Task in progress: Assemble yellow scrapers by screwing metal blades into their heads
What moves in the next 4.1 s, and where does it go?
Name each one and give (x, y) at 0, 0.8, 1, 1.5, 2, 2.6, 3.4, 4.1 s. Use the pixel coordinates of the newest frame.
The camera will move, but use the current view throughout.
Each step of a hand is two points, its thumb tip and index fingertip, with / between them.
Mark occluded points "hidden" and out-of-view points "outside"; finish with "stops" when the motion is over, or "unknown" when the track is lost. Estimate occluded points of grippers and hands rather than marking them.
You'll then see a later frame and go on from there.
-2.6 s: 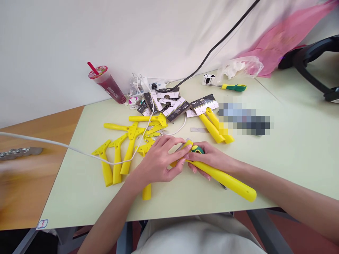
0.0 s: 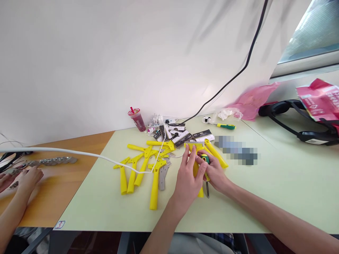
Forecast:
yellow scraper with metal blade: (197, 168) (186, 159) (172, 156) (160, 160) (162, 161) (162, 162) (161, 161) (154, 157)
green and yellow screwdriver: (205, 166) (201, 159) (193, 147) (177, 130) (177, 133) (176, 134) (176, 134) (178, 126)
left hand: (204, 163)/(196, 146) (190, 163)/(189, 143) (179, 151)/(172, 137) (163, 154)/(165, 144) (165, 159)/(167, 148) (165, 159)/(166, 148) (164, 160)/(166, 149) (156, 153)/(155, 140)
right hand: (191, 157)/(195, 157) (184, 154)/(190, 156) (175, 152)/(176, 144) (163, 137)/(165, 136) (165, 142)/(170, 144) (165, 142)/(170, 143) (165, 144)/(171, 146) (161, 128)/(167, 131)

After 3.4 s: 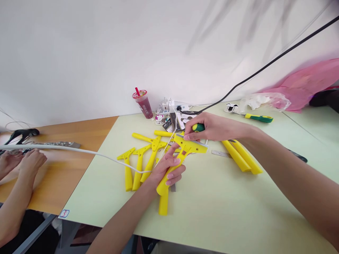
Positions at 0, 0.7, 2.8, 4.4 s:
yellow scraper with metal blade: (175, 162) (165, 154) (167, 154) (169, 155)
green and yellow screwdriver: (199, 128) (203, 116) (198, 116) hidden
left hand: (180, 160)/(181, 145) (168, 149)/(167, 131) (173, 148)/(168, 139) (175, 150)/(171, 138)
right hand: (183, 141)/(190, 142) (180, 118)/(185, 121) (192, 117)/(199, 105) unknown

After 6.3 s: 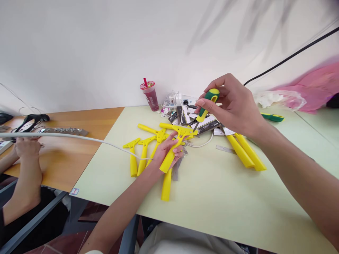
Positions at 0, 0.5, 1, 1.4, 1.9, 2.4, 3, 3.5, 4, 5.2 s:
green and yellow screwdriver: (204, 110) (201, 112) (195, 115) (199, 116) (196, 115) (195, 114) (197, 115) (203, 115) (199, 117) (199, 116)
left hand: (180, 141)/(177, 133) (181, 141)/(179, 132) (182, 142)/(179, 133) (184, 143)/(181, 133) (187, 144)/(182, 135) (185, 142)/(180, 135) (184, 142)/(178, 134) stops
right hand: (195, 106)/(207, 95) (192, 110)/(200, 100) (192, 120)/(183, 103) (192, 121)/(187, 109) (190, 120)/(183, 108) (192, 121)/(183, 103) (191, 120)/(186, 111) (192, 119)/(197, 114) (191, 121)/(196, 113) (191, 121)/(195, 114)

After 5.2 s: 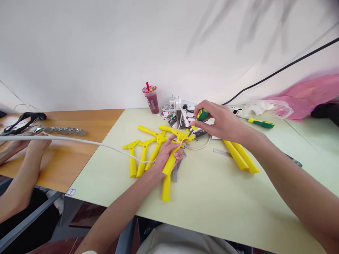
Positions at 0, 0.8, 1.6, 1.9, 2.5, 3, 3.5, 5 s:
yellow scraper with metal blade: (175, 151) (175, 150) (174, 150) (173, 149) (174, 150) (172, 148) (172, 148) (169, 146)
green and yellow screwdriver: (199, 120) (197, 120) (196, 122) (194, 122) (197, 121) (196, 121) (199, 117) (187, 133)
left hand: (182, 144)/(177, 134) (182, 143)/(177, 134) (182, 143)/(178, 133) (182, 143)/(176, 133) (181, 144)/(176, 134) (178, 141)/(173, 133) (179, 140)/(173, 132) (175, 138)/(168, 129)
right hand: (191, 124)/(195, 118) (189, 128)/(194, 117) (188, 128)/(192, 117) (190, 129)/(189, 121) (189, 128)/(194, 119) (187, 126)/(191, 117) (188, 119)/(191, 110) (180, 137)/(183, 135)

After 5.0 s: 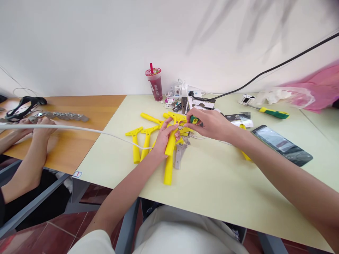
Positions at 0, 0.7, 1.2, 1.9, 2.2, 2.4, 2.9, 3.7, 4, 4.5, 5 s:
yellow scraper with metal blade: (173, 133) (175, 134) (176, 135) (177, 136) (177, 136) (177, 136) (177, 136) (172, 132) (173, 134) (183, 140) (182, 141)
green and yellow screwdriver: (194, 121) (206, 110) (207, 109) (207, 116) (208, 117) (210, 115) (211, 110) (195, 128) (202, 122) (218, 103) (216, 103)
left hand: (180, 125)/(173, 116) (182, 125)/(175, 119) (185, 126)/(177, 121) (186, 128)/(178, 122) (187, 128)/(179, 122) (187, 128)/(179, 122) (185, 127)/(178, 121) (179, 123)/(172, 116) (181, 124)/(174, 118) (192, 134)/(187, 128) (193, 135)/(189, 128)
right hand: (186, 124)/(188, 122) (195, 112)/(199, 110) (196, 110)/(199, 108) (200, 118)/(203, 116) (201, 119)/(203, 118) (201, 118)/(206, 115) (201, 115)/(204, 112) (187, 135)/(190, 132) (194, 127)/(196, 123) (206, 106)/(212, 101) (204, 105)/(208, 102)

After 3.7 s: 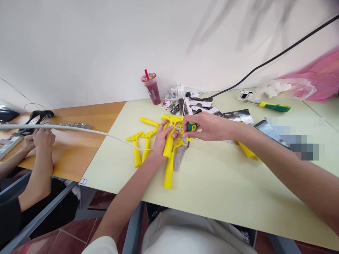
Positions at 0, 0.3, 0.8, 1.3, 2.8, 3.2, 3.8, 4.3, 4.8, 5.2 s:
yellow scraper with metal blade: (171, 135) (172, 136) (181, 142) (180, 143) (181, 143) stops
green and yellow screwdriver: (191, 129) (197, 123) (208, 103) (207, 103) (206, 105) (205, 107) (199, 106) (199, 107) (199, 110) (198, 110)
left hand: (176, 125)/(169, 119) (178, 126)/(172, 120) (189, 135)/(185, 129) (190, 136)/(187, 129) (191, 136)/(188, 130) (192, 137)/(188, 130) (191, 136)/(186, 128) stops
right hand: (184, 136)/(187, 133) (189, 129)/(192, 124) (197, 107)/(203, 102) (196, 106)/(201, 102) (194, 109)/(200, 106) (194, 111)/(200, 107) (197, 114)/(190, 107) (192, 113)/(191, 106) (191, 114)/(194, 108) (190, 113)/(190, 107)

